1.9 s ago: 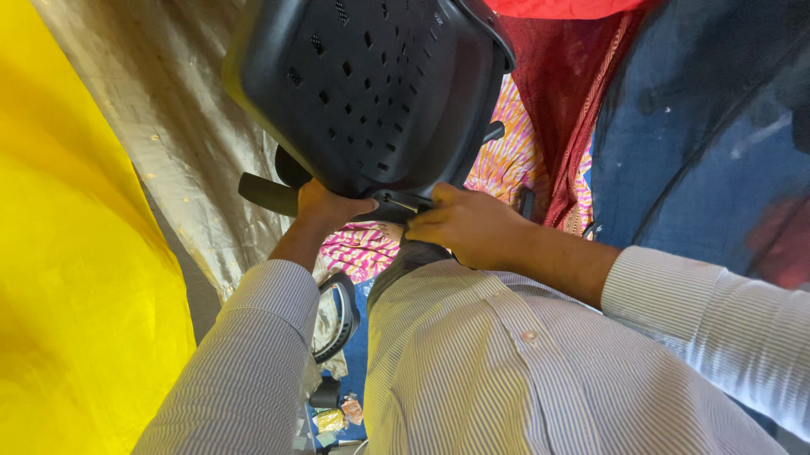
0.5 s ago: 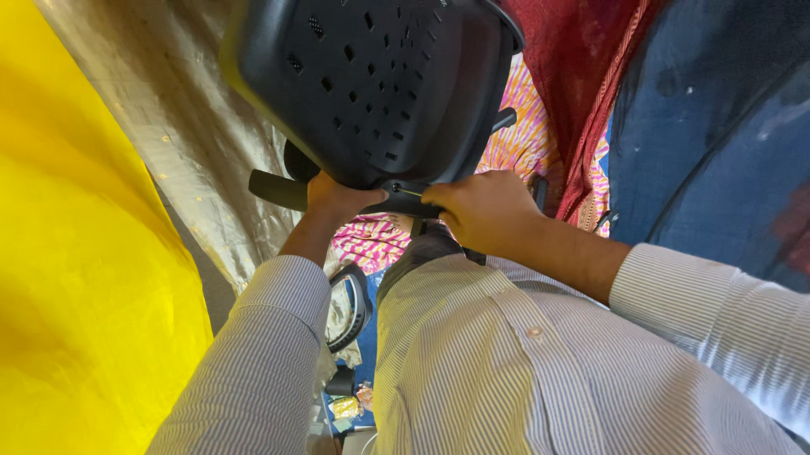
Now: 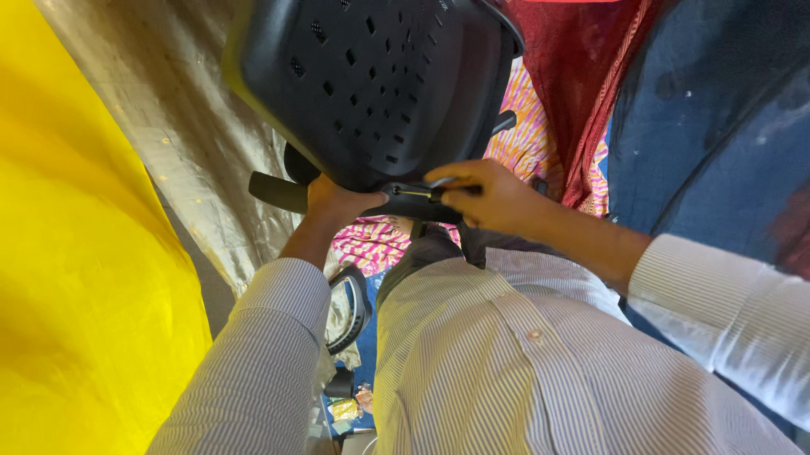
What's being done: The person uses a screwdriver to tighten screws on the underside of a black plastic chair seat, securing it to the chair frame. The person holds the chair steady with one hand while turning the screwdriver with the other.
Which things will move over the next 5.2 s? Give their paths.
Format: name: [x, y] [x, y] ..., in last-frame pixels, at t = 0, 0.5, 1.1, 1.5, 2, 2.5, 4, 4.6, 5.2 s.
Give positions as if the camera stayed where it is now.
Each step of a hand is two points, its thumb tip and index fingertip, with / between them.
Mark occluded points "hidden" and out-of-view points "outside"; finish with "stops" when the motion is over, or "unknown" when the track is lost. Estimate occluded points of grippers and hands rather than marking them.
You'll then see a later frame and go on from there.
black plastic office chair: [383, 99] [383, 100] [378, 97] [381, 94] [376, 88] [371, 105] [369, 107] [366, 106] [377, 103]
right hand: [445, 193]/[429, 183] [451, 194]/[438, 191] [448, 185]/[433, 174] [439, 227]/[427, 206] [451, 201]/[439, 188] [455, 191]/[448, 188] [469, 176]/[450, 188] [463, 200]/[453, 191] [460, 192]/[446, 183]

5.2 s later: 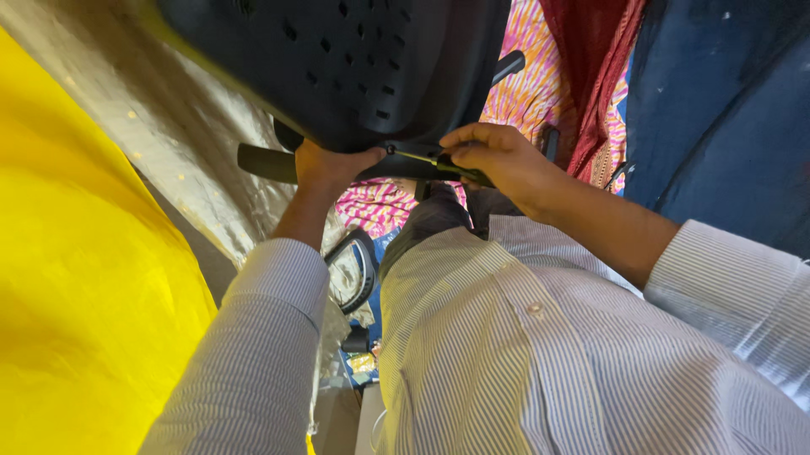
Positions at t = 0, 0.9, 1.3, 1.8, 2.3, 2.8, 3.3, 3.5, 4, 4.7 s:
black plastic office chair: [359, 57] [366, 40] [365, 42] [363, 51] [366, 51] [368, 49] [368, 48] [365, 48] [367, 51] [374, 44]
left hand: [382, 155]/[333, 127] [391, 148]/[335, 132] [394, 148]/[331, 142] [391, 148]/[340, 153] [392, 150]/[338, 157] [393, 150]/[337, 154] [392, 150]/[338, 153] [391, 151]/[338, 154] [393, 153]/[333, 156] [396, 152]/[343, 157]
right hand: [455, 154]/[439, 144] [469, 144]/[456, 160] [458, 169]/[454, 156] [454, 160]/[439, 143] [475, 146]/[456, 152] [457, 152]/[447, 153] [459, 186]/[433, 173] [458, 149]/[448, 158] [460, 175]/[451, 143] [457, 185]/[439, 166]

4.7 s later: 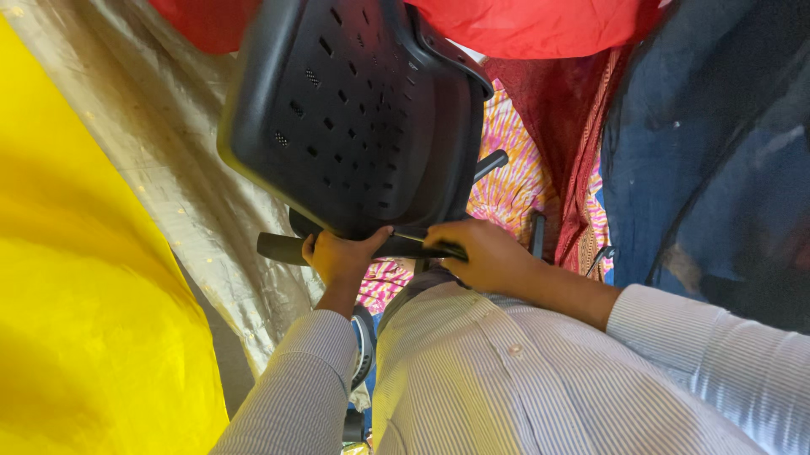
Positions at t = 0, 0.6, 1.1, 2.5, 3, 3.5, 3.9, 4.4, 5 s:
black-handled screwdriver: [433, 244] [435, 235] [436, 238] [440, 243] [438, 248] [440, 240] [438, 234] [439, 230] [441, 226]
black plastic office chair: [371, 145] [372, 142] [369, 143] [363, 153] [350, 153] [360, 146] [364, 147] [367, 140] [369, 141]
left hand: [390, 231]/[344, 236] [391, 232]/[348, 230] [390, 231]/[345, 230] [389, 235]/[338, 229] [384, 232]/[337, 230] [389, 229]/[342, 225] [391, 228]/[343, 223] [394, 224]/[348, 220] [393, 225]/[349, 219]
right hand: [444, 261]/[428, 245] [453, 246]/[440, 224] [449, 245]/[433, 235] [458, 260]/[452, 240] [451, 254]/[445, 237] [451, 240]/[446, 234] [450, 244]/[444, 224] [459, 242]/[445, 227] [453, 240]/[447, 206]

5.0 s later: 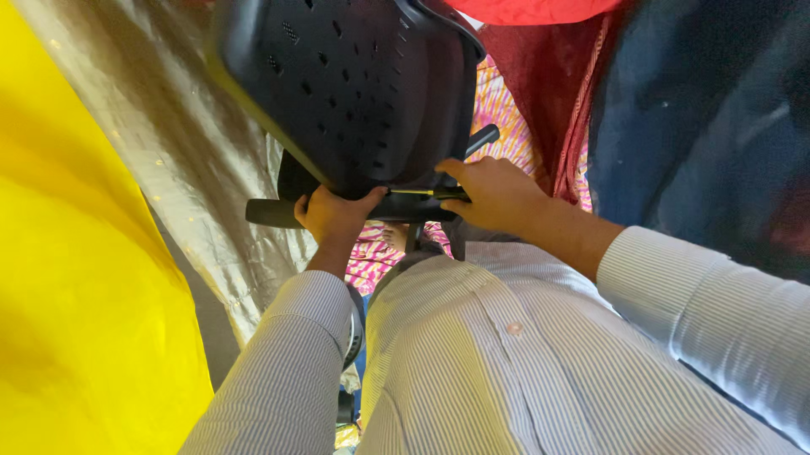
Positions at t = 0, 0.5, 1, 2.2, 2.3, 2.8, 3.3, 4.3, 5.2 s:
black plastic office chair: [361, 105] [368, 102] [367, 95] stops
right hand: [447, 207]/[442, 172] [449, 196]/[440, 182] [445, 190]/[435, 181] [451, 210]/[420, 197] [456, 203]/[432, 181] [455, 204]/[431, 190] [442, 185]/[440, 184] [452, 194]/[447, 180] [448, 186]/[443, 174]

